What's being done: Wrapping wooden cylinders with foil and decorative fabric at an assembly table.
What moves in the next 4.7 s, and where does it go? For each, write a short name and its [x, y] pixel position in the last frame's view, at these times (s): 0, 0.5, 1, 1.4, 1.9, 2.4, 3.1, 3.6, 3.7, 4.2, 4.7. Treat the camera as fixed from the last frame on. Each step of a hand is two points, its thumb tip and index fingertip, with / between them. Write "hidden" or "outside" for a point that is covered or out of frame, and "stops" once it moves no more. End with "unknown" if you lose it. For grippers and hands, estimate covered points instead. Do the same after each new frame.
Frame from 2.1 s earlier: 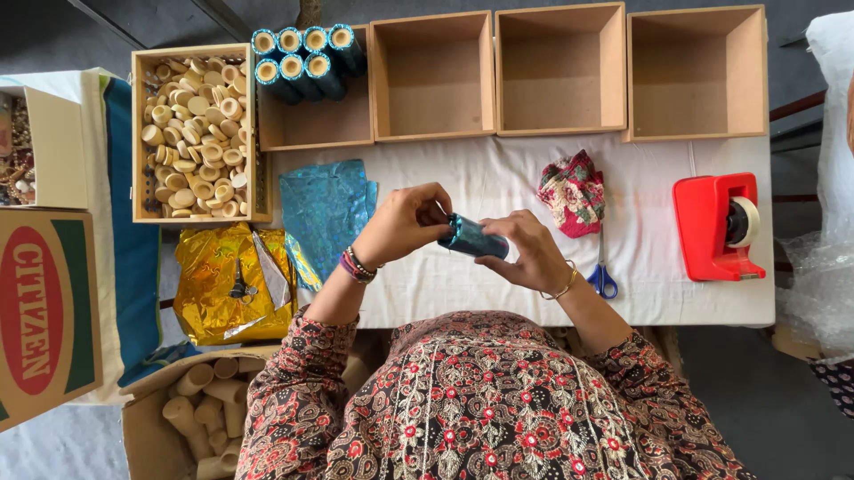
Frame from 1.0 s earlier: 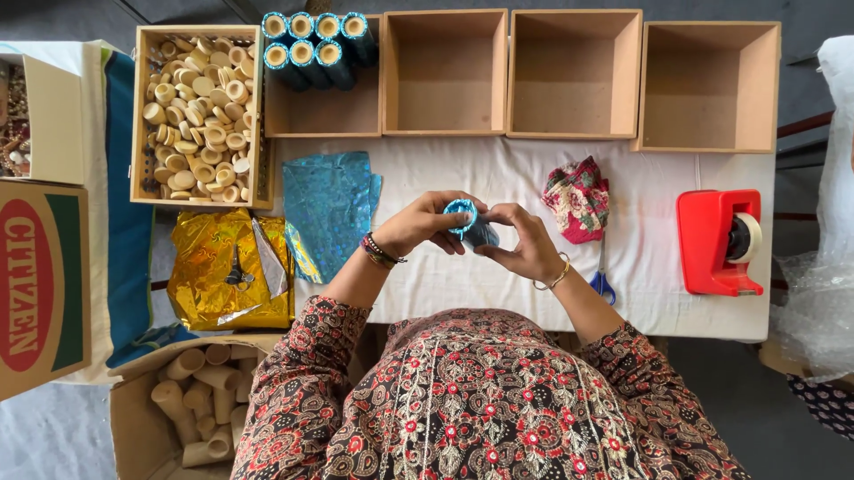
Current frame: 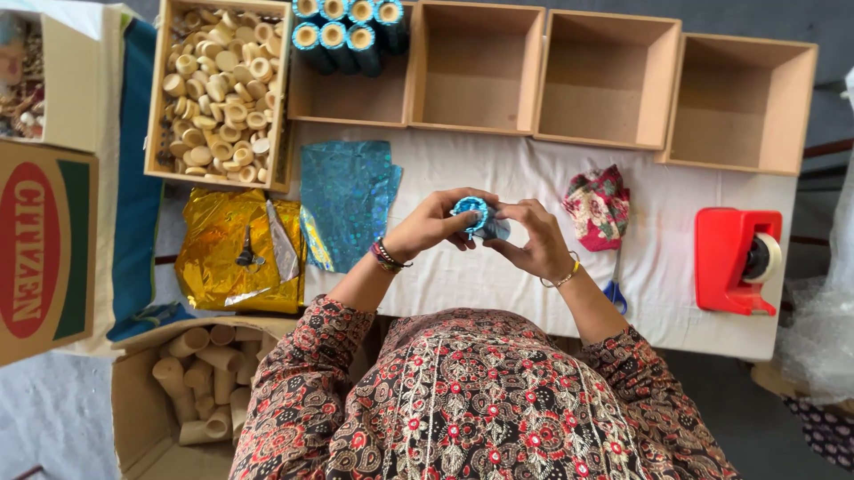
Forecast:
blue foil-wrapped cylinder: [480, 221] [471, 216] [470, 215] [478, 217] [480, 225] [490, 220] [486, 206] [488, 209] [487, 207] [479, 203] [485, 199]
round wooden cap: hidden hidden [239, 106] [456, 213] [463, 220] [479, 214] [486, 168] [481, 167] [480, 167] [475, 166] [487, 166]
left hand: [476, 215]/[494, 199] [258, 123]/[250, 120] [241, 115]/[231, 115] [448, 208]/[451, 200] [465, 215]/[483, 203] [483, 209]/[499, 203] [495, 253]/[494, 172] [488, 264]/[487, 171] [473, 240]/[458, 139] [482, 214]/[482, 191] [478, 203]/[484, 179]
right hand: [487, 246]/[500, 214] [476, 241]/[490, 209] [473, 239]/[489, 208] [478, 241]/[494, 214] [487, 250]/[500, 228] [493, 246]/[512, 222] [496, 222]/[510, 187] [506, 216]/[509, 186] [503, 217]/[511, 186] [495, 219]/[501, 180] [498, 217]/[504, 165]

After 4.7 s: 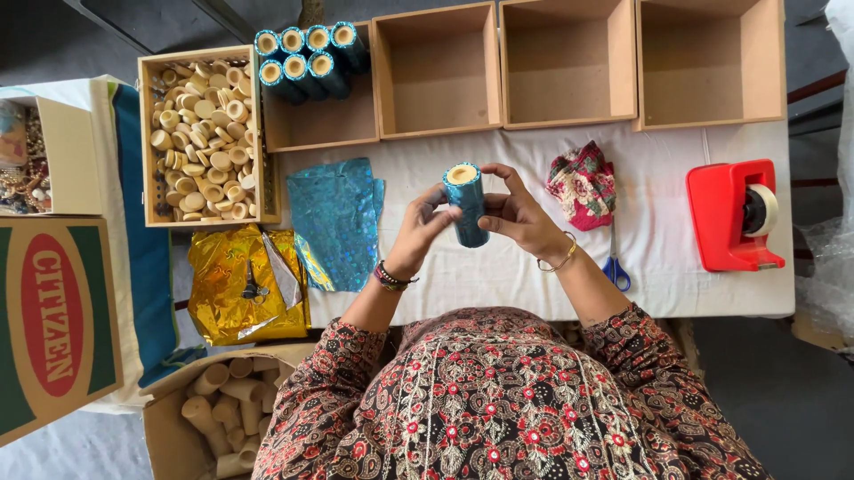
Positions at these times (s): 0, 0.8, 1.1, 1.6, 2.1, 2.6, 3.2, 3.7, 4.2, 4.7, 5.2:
blue foil-wrapped cylinder: [466, 207] [470, 180] [452, 182] [442, 166] [444, 168] [445, 171] [445, 173] [455, 170] [468, 181] [473, 188] [482, 190]
round wooden cap: [462, 175] [480, 143] [456, 139] [444, 123] [447, 126] [449, 129] [447, 129] [457, 126] [475, 139] [486, 152] [489, 150]
left hand: [458, 212]/[462, 187] [470, 220]/[466, 205] [452, 221]/[460, 211] [447, 207]/[452, 195] [448, 208]/[452, 197] [450, 211]/[454, 197] [451, 217]/[456, 202] [463, 216]/[461, 207] [476, 229]/[468, 209] [482, 234]/[462, 198] [489, 239]/[481, 211]
right hand: [481, 223]/[479, 171] [480, 202]/[496, 147] [644, 180]/[658, 163] [765, 262]/[772, 260] [767, 263]/[773, 270] [766, 267]/[784, 264] [765, 279]/[793, 277] [624, 232]/[625, 220] [484, 228]/[513, 206] [479, 225]/[507, 226] [490, 223]/[534, 194]

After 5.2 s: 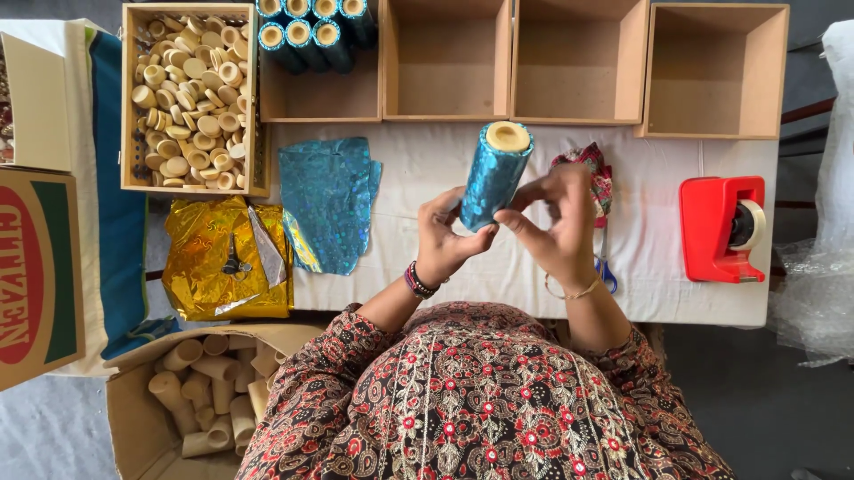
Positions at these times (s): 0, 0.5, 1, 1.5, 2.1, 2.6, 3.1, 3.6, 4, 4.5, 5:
blue foil-wrapped cylinder: [495, 177] [491, 173] [463, 218] [387, 75] [368, 26] [368, 21] [362, 25] [364, 27] [382, 32] stops
round wooden cap: [507, 136] [501, 127] [492, 194] [393, 68] [364, 19] [366, 12] [359, 15] [361, 18] [378, 20] stops
left hand: [496, 229]/[489, 200] [486, 224]/[488, 206] [428, 249]/[456, 239] [431, 186]/[421, 173] [425, 192]/[419, 182] [422, 191]/[416, 185] [421, 193]/[416, 187] [421, 195]/[416, 189] [418, 199]/[414, 190] [274, 199]/[269, 190] [253, 346]/[232, 355]
right hand: [501, 212]/[550, 187] [499, 208]/[525, 170] [495, 233]/[450, 182] [386, 96]/[376, 55] [360, 36]/outside [361, 33]/[366, 8] [361, 59]/[349, 11] [371, 50]/[355, 19] [410, 60]/[405, 41] [573, 193]/[578, 170] [567, 206]/[588, 176]

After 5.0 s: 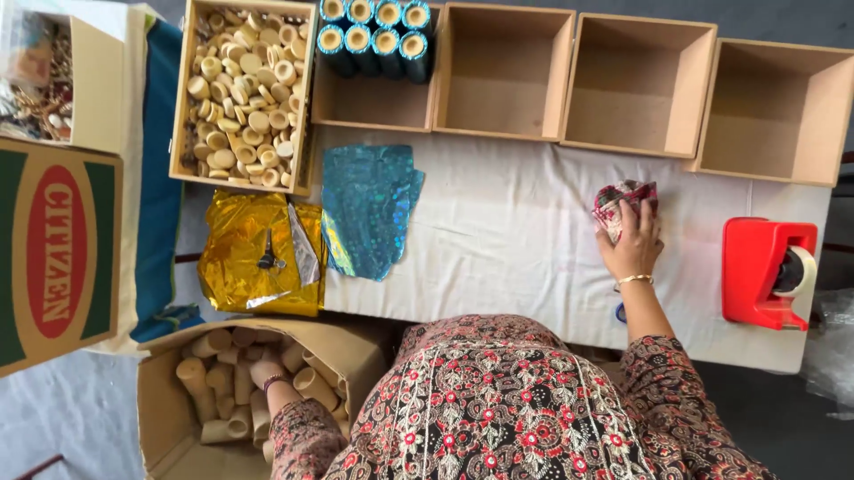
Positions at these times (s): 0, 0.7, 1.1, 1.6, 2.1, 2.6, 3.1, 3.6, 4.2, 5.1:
red floral cloth: [623, 209] [609, 219] [565, 207] [540, 225] [523, 223] [530, 215] [535, 250] [532, 239] stops
plain wooden cylinder: hidden [205, 363] [378, 220] [529, 229] [511, 218] [501, 198] [516, 228] [511, 232] [512, 225] [509, 220]
left hand: [272, 339]/[252, 345] [189, 388]/[185, 383] [363, 237]/[356, 224] [525, 223]/[518, 216] [508, 199]/[505, 209] [485, 178]/[499, 191] [501, 204]/[505, 203] [487, 198]/[497, 206] [480, 191]/[502, 195] [484, 181]/[504, 193]
right hand: [597, 230]/[621, 202] [604, 218]/[607, 207] [559, 226]/[562, 212] [543, 254]/[538, 208] [533, 233]/[530, 191] [515, 235]/[529, 190] [523, 257]/[506, 239] [517, 260]/[506, 236] [521, 254]/[508, 227] [506, 256]/[507, 213]

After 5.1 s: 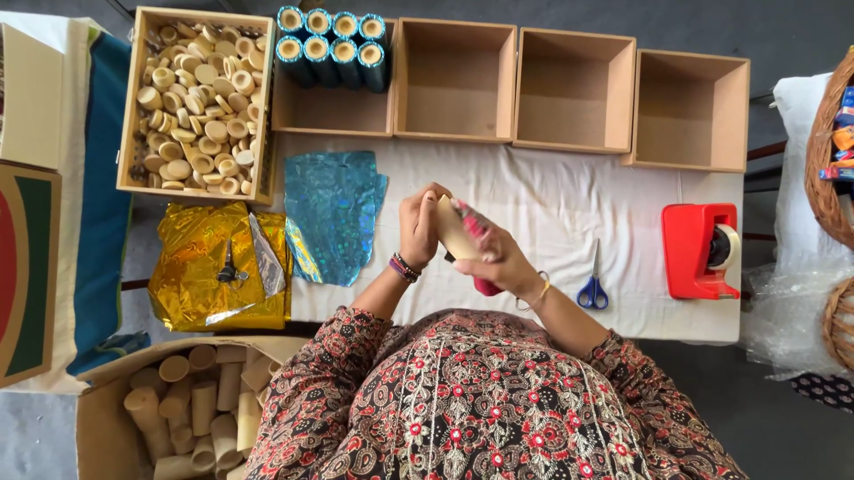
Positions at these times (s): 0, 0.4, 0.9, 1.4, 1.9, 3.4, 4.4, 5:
red floral cloth: [479, 240] [462, 245] [508, 212] [465, 221] [487, 229] [496, 266] [487, 229] [520, 221]
plain wooden cylinder: [456, 231] [453, 218] [487, 226] [456, 230] [462, 232] [478, 243] [463, 214] [491, 221]
left hand: [430, 192]/[450, 204] [440, 194]/[445, 216] [499, 247]/[478, 217] [460, 214]/[457, 207] [430, 201]/[446, 206] [469, 196]/[479, 215] [466, 210]/[459, 193] [500, 249]/[491, 209]
right hand: [456, 266]/[454, 224] [456, 263]/[453, 213] [521, 200]/[495, 205] [472, 236]/[460, 207] [475, 249]/[458, 236] [492, 264]/[468, 240] [467, 250]/[476, 207] [509, 189]/[504, 210]

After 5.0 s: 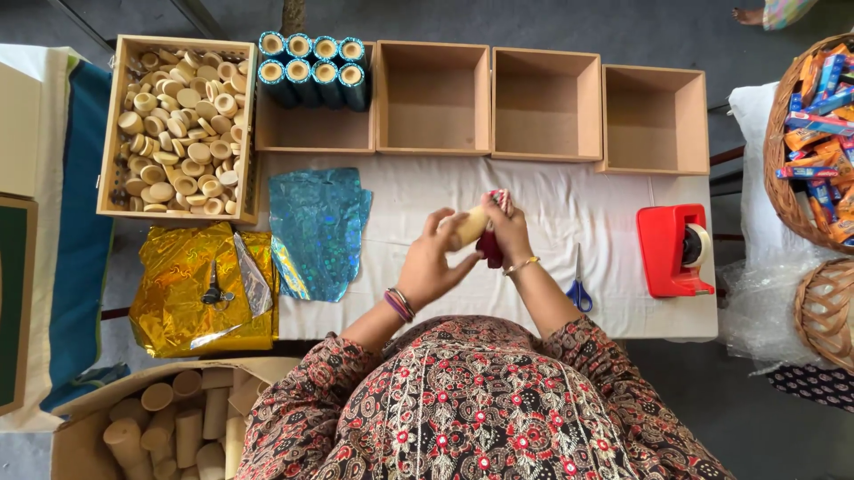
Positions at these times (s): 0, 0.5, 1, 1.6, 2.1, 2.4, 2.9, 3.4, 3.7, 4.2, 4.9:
red floral cloth: [495, 227] [469, 237] [458, 236] [480, 235] [482, 233] [483, 228] [487, 226] [491, 219] [469, 227] [478, 226] [498, 208]
plain wooden cylinder: [467, 228] [439, 226] [432, 229] [447, 224] [448, 224] [448, 222] [452, 240] [456, 233] [456, 246] stops
left hand: [477, 254]/[466, 216] [421, 219]/[422, 221] [407, 211]/[416, 222] [440, 231]/[432, 220] [452, 231]/[432, 206] [439, 219]/[442, 221] [443, 226]/[465, 214] [452, 236]/[464, 198] [471, 258]/[464, 216] [462, 258]/[458, 205] [469, 230]/[455, 188]
right hand: [482, 196]/[479, 216] [464, 232]/[470, 221] [448, 248]/[457, 226] [463, 232]/[471, 220] [467, 232]/[481, 221] [467, 218]/[480, 206] [466, 218]/[478, 215] [475, 205]/[472, 202] [457, 224]/[469, 212] [457, 217]/[465, 217] [489, 208]/[485, 198]

